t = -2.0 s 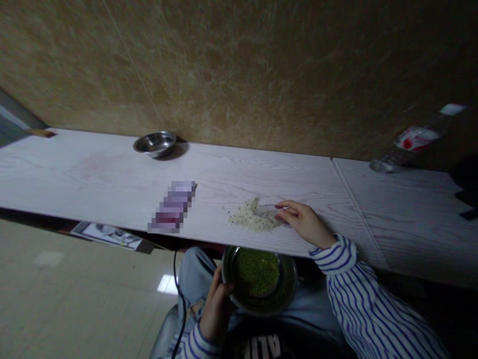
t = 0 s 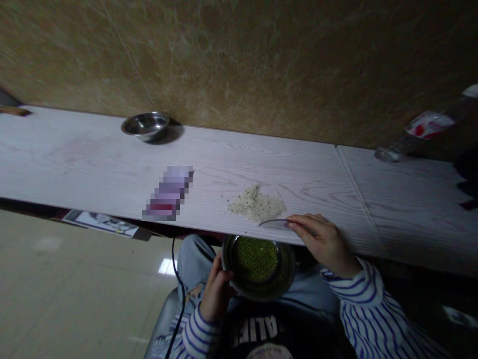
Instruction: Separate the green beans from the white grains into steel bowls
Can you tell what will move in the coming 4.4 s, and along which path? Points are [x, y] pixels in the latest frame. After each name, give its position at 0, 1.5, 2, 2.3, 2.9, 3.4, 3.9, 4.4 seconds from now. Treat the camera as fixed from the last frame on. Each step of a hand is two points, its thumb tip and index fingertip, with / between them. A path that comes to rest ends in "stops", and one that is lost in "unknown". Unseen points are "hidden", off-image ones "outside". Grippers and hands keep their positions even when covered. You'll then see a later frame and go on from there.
clear plastic protractor: [276, 225] [281, 219] [280, 222] [277, 224] [279, 214] [283, 218] [277, 224] [279, 218]
right hand: [289, 225]/[281, 222] [295, 219]/[289, 215] [293, 223]/[286, 218] [292, 225]/[285, 220] [293, 215]/[288, 209] [297, 220]/[291, 215] [292, 225]/[285, 220] [293, 220]/[288, 215]

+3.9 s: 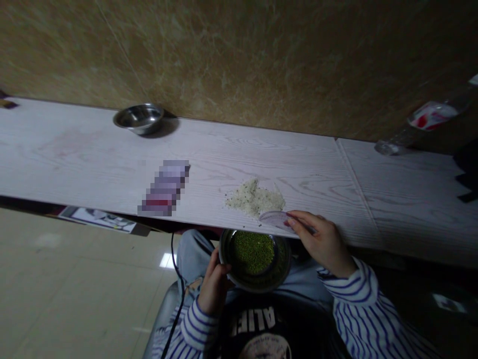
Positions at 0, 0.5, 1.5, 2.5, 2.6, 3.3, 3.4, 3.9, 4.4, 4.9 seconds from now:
right hand: [291, 220]/[284, 215] [292, 215]/[287, 210] [291, 219]/[285, 213] [283, 214]/[277, 209] [285, 214]/[278, 209] [286, 216]/[279, 211] [286, 215]/[280, 210] [283, 213]/[276, 208] [285, 215]/[278, 211] [284, 215]/[278, 212]

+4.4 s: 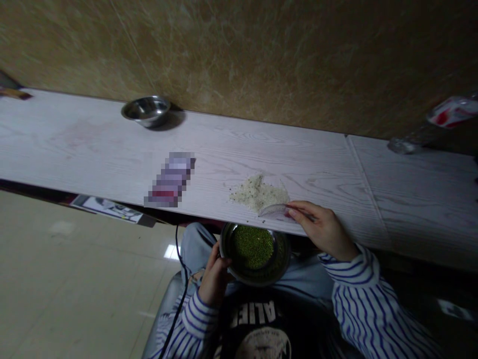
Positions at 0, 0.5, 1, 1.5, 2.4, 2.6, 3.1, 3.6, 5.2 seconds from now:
steel bowl with green beans: [255, 252] [255, 252] [254, 252] [256, 253] [250, 254] [251, 254] [250, 252] [248, 252] [242, 248]
clear plastic protractor: [276, 211] [276, 212] [275, 207] [276, 210] [257, 222] [270, 215] [269, 198] [283, 173] [280, 175]
left hand: [230, 258]/[226, 237] [229, 257]/[225, 236] [228, 259]/[225, 237] [230, 259]/[226, 237] [224, 259]/[221, 236] [224, 258]/[222, 237] [223, 252]/[220, 232] [221, 251]/[219, 232] [215, 237]/[218, 222]
right hand: [290, 211]/[283, 206] [289, 211]/[283, 207] [286, 206]/[280, 201] [288, 209]/[281, 206] [271, 224]/[264, 217] [279, 218]/[274, 210] [282, 200]/[275, 195] [293, 175]/[290, 171] [294, 179]/[293, 174]

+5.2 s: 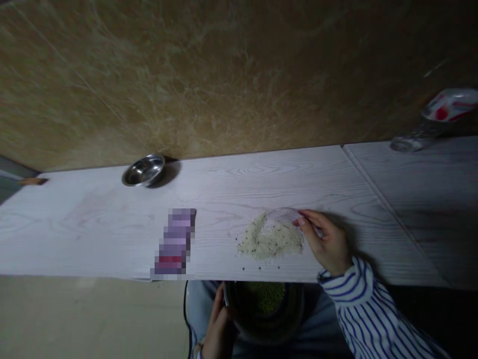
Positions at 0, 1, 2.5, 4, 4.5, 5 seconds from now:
steel bowl with green beans: [264, 310] [255, 328] [258, 301] [266, 310] stops
clear plastic protractor: [285, 217] [280, 279] [258, 240] [282, 268] [276, 255] [285, 252]
left hand: [231, 302]/[231, 278] [224, 341]/[225, 302] [233, 303]/[230, 271] [240, 309]/[238, 280] stops
right hand: [301, 221]/[298, 214] [297, 287]/[288, 269] [265, 249]/[264, 244] [299, 272]/[293, 263] [289, 253]/[283, 249] [299, 257]/[294, 247]

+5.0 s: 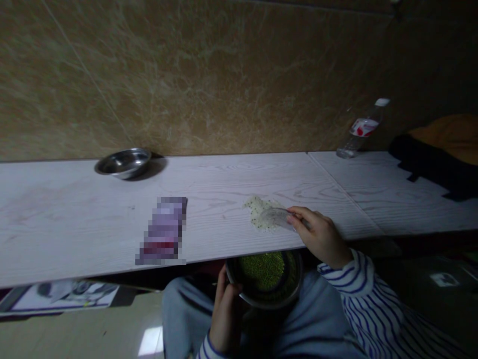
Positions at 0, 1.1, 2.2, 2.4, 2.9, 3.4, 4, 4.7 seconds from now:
clear plastic protractor: [278, 217] [286, 207] [287, 214] [290, 226] [281, 235] [294, 209] [284, 219] [297, 229]
right hand: [290, 217]/[285, 212] [295, 212]/[299, 210] [295, 217]/[293, 210] [300, 227]/[295, 218] [294, 229]/[283, 225] [304, 208]/[299, 201] [293, 218]/[286, 210] [310, 228]/[301, 220]

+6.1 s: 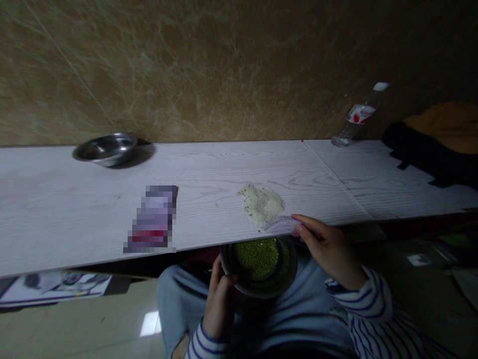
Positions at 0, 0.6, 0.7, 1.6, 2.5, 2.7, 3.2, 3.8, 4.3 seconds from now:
clear plastic protractor: [282, 225] [281, 222] [280, 223] [280, 224] [280, 224] [279, 224] [275, 225] [273, 226] [264, 221]
right hand: [297, 226]/[288, 218] [296, 222]/[287, 214] [293, 222]/[284, 214] [295, 224]/[286, 217] [295, 224]/[287, 218] [295, 225]/[286, 217] [290, 224]/[281, 217] [288, 227]/[280, 219] [277, 221]/[270, 216]

